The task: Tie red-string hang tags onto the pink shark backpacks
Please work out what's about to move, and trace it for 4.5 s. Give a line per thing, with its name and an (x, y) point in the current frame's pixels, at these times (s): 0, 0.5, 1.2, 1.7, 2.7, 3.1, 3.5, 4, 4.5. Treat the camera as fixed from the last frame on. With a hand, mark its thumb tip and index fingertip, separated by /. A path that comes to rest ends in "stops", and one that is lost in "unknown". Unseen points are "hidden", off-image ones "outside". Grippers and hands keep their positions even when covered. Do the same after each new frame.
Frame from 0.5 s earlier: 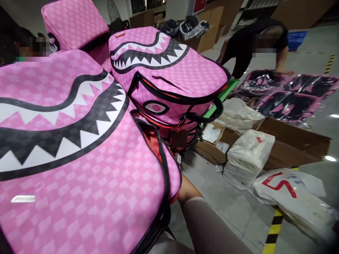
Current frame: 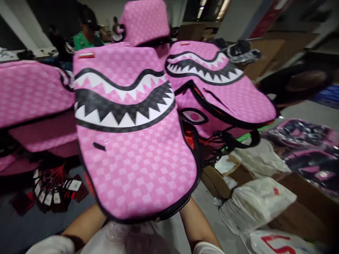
pink shark backpack: (128, 135) (140, 137) stops
red-string hang tag: hidden hidden (98, 211) (110, 210) (113, 224) (117, 223) (116, 224) (117, 221) (116, 220)

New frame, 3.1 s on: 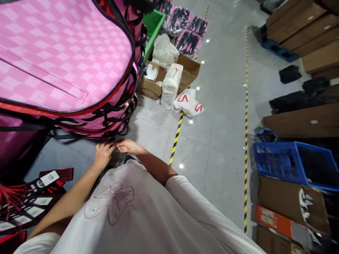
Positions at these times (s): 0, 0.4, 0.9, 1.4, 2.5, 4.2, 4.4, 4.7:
red-string hang tag: (114, 152) (115, 153) (114, 152) (113, 153) (113, 147) (113, 148) (113, 147) (107, 152)
left hand: (111, 150)/(117, 147) (114, 146)/(116, 146) (113, 146)/(116, 147) (115, 145)/(114, 145) (111, 151)/(112, 150) (110, 152)/(112, 150) (111, 154)/(113, 154) (96, 163)/(95, 156)

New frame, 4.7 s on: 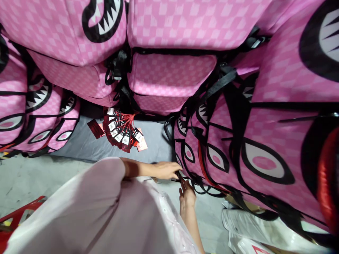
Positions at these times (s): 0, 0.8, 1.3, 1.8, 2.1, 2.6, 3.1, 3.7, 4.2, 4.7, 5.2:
red-string hang tag: hidden hidden (188, 174) (188, 177) (182, 179) (173, 176) (190, 187) (188, 186) (190, 186) (192, 180) (192, 182)
left hand: (174, 176)/(177, 170) (128, 132)/(129, 125) (188, 167)/(189, 169) (189, 175)/(188, 175) (190, 178)/(193, 172) (190, 180)/(190, 181) (190, 185)/(187, 184) (189, 184)/(188, 184) (188, 185)/(187, 185) (190, 180)/(190, 181) (193, 180)/(192, 181)
right hand: (185, 181)/(184, 182) (193, 186)/(191, 185) (196, 181)/(193, 176) (204, 191)/(200, 186) (199, 190)/(198, 188) (197, 189)/(196, 189) (191, 183)/(192, 182) (190, 180)/(192, 180) (191, 181)/(192, 180) (198, 182)/(196, 180) (202, 183)/(198, 181)

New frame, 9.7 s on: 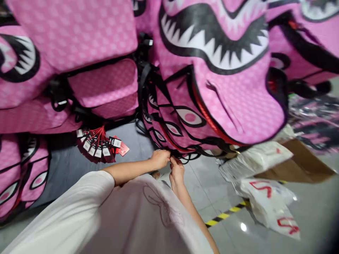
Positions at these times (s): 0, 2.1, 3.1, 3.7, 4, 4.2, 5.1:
bunch of red-string hang tags: (97, 145) (97, 145) (92, 150) (97, 149) (99, 147) stops
left hand: (168, 159)/(168, 159) (166, 159)/(166, 157) (93, 141)/(96, 143) (100, 140)/(101, 140) (110, 140)/(108, 134) (108, 137)/(110, 138) (108, 136)/(111, 137)

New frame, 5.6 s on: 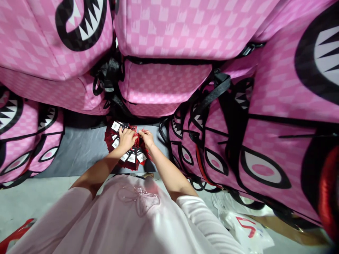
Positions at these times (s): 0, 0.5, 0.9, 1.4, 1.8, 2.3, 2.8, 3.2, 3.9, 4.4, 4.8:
bunch of red-string hang tags: (126, 145) (127, 146) (127, 147) (127, 147) (129, 147) (128, 147) (131, 146) (132, 139) stops
red-string hang tag: hidden hidden hidden hidden hidden hidden (129, 132) (171, 166) (172, 163) (178, 180) (184, 183)
left hand: (136, 137)/(136, 134) (139, 135)/(140, 134) (139, 137)/(140, 135) (137, 137)/(139, 136) (132, 137)/(133, 135) (132, 139)/(132, 139) (128, 141)/(127, 141) (174, 162)/(176, 161) (209, 176)/(207, 173) (224, 182)/(224, 181) (230, 183)/(229, 180)
right hand: (138, 130)/(141, 132) (137, 132)/(142, 133) (138, 132)/(142, 134) (136, 134)/(140, 135) (139, 134)/(142, 135) (138, 135)/(144, 131) (141, 133)/(144, 132) (222, 189)/(226, 182) (244, 204)/(241, 193) (238, 204)/(234, 196) (186, 179)/(191, 171)

